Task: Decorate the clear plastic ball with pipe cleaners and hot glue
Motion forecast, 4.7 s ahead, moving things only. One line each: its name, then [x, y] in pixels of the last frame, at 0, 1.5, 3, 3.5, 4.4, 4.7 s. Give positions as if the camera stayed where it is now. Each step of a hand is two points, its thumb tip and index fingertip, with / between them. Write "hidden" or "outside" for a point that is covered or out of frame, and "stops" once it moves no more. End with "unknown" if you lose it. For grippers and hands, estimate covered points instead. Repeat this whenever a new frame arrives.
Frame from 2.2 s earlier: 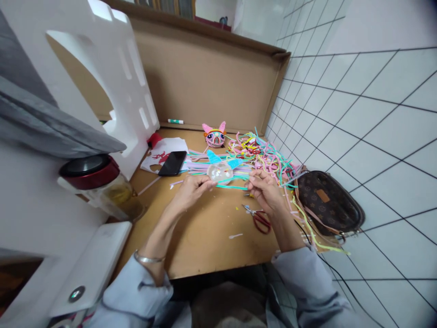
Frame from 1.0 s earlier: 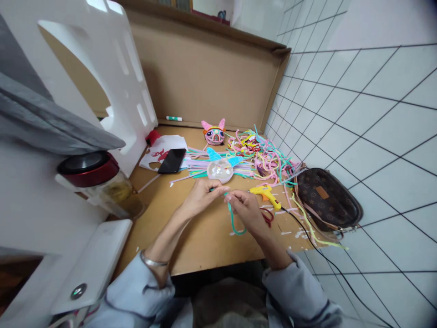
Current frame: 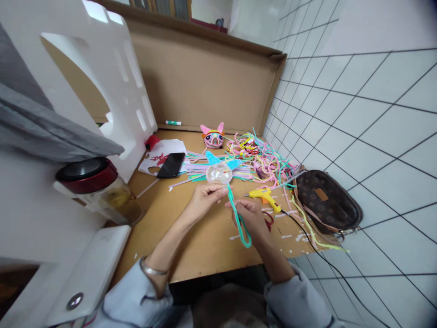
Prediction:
teal pipe cleaner: [238, 219] [234, 212] [230, 190] [227, 181] stops
left hand: [232, 191]/[230, 196] [234, 206]/[226, 215] [208, 177]/[201, 187] [203, 173]/[196, 183] stops
right hand: [231, 201]/[227, 211] [233, 216]/[235, 225] [245, 208]/[249, 197] [248, 186]/[251, 187] [249, 182]/[253, 182] [247, 182]/[251, 179]

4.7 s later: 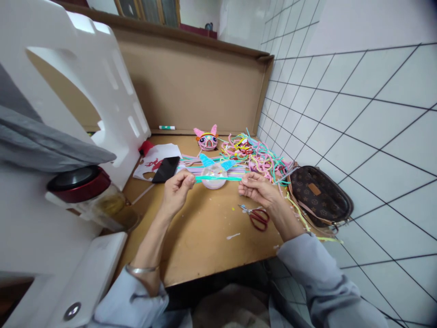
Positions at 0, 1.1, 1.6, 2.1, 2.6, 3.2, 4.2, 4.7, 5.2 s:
teal pipe cleaner: [218, 179] [225, 204] [225, 213] [214, 164] [214, 168] [211, 177] stops
clear plastic ball with blue ears: [214, 175] [214, 175] [214, 175] [214, 175] [214, 178] [212, 185] stops
left hand: [195, 176]/[190, 187] [200, 195]/[194, 204] [195, 208]/[192, 214] [194, 158]/[194, 166] [198, 167]/[196, 173] [197, 178]/[194, 187] [200, 179]/[194, 187] [201, 179]/[196, 185] unknown
right hand: [240, 181]/[245, 178] [252, 210]/[259, 223] [253, 216]/[260, 224] [229, 165]/[233, 165] [226, 171]/[230, 172] [226, 180]/[226, 181] stops

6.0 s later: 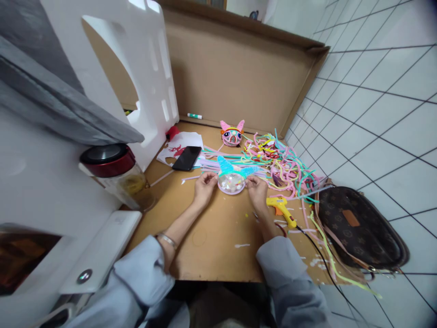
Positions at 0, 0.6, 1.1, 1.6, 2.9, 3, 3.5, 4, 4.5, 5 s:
right hand: [246, 181]/[245, 181] [246, 182]/[243, 182] [246, 182]/[243, 183] [244, 183]/[242, 183] [247, 182]/[240, 178] [247, 183]/[240, 179] [246, 182]/[239, 180] [234, 181]/[238, 180] stops

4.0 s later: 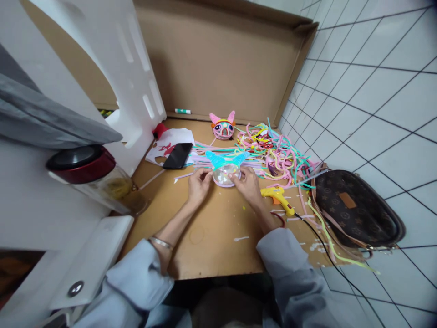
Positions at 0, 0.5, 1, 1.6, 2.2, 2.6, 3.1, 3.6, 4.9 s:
clear plastic ball with blue ears: [225, 174] [226, 175] [226, 175] [226, 176] [229, 177] [229, 177] [234, 179] stops
left hand: [213, 173]/[213, 174] [216, 171]/[213, 173] [216, 171]/[212, 173] [211, 176]/[215, 175] [209, 173]/[205, 186] [207, 173]/[203, 186] [211, 174]/[210, 184] [217, 177]/[216, 184] [216, 177]/[214, 182]
right hand: [228, 175]/[233, 173] [231, 173]/[234, 174] [230, 174]/[234, 174] [229, 175]/[233, 173] [226, 179]/[230, 172] [243, 168]/[234, 173] [244, 166]/[245, 181] [244, 169]/[248, 182] [240, 169]/[242, 178]

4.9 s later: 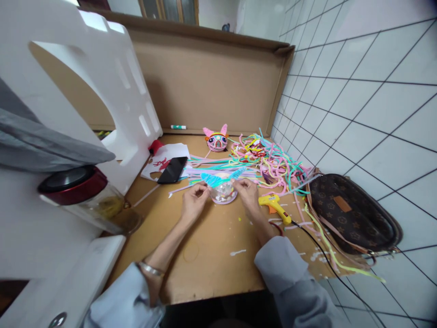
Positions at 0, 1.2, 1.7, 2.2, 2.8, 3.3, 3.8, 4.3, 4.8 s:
teal pipe cleaner: [223, 182] [221, 178] [221, 179] [217, 191] [214, 194] [220, 204] [195, 201] [193, 193] [191, 202]
left hand: [210, 189]/[208, 194] [205, 183]/[206, 187] [200, 182]/[200, 186] [206, 190]/[204, 195] [206, 191]/[204, 196] [207, 187]/[212, 185] [185, 174]/[185, 180] [179, 171]/[178, 179] [184, 175]/[180, 181]
right hand: [233, 179]/[236, 188] [237, 181]/[239, 182] [242, 175]/[243, 181] [228, 192]/[222, 185] [217, 197]/[219, 208] [214, 196]/[213, 206] [203, 211]/[205, 226] [202, 207]/[205, 206] [197, 204]/[207, 220]

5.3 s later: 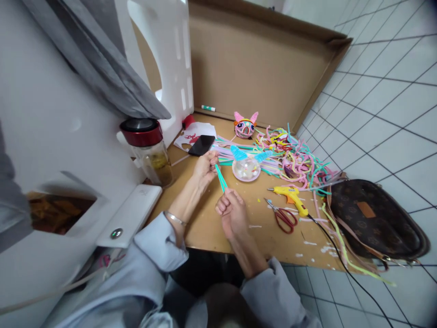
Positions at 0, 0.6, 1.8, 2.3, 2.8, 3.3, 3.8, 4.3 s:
teal pipe cleaner: [221, 178] [223, 179] [221, 182] [222, 183] [242, 177] [258, 176] [257, 168] [253, 165]
left hand: [218, 152]/[214, 155] [214, 147]/[215, 151] [217, 150]/[219, 152] [219, 153]/[219, 155] [233, 152]/[230, 153] [239, 168]/[242, 166] [236, 164]/[235, 166] [233, 162]/[234, 165]
right hand: [224, 187]/[229, 199] [224, 191]/[226, 193] [218, 190]/[215, 196] [224, 192]/[220, 199] [254, 194]/[249, 201] [274, 191]/[270, 195] [277, 174]/[275, 180] [272, 174]/[265, 172]

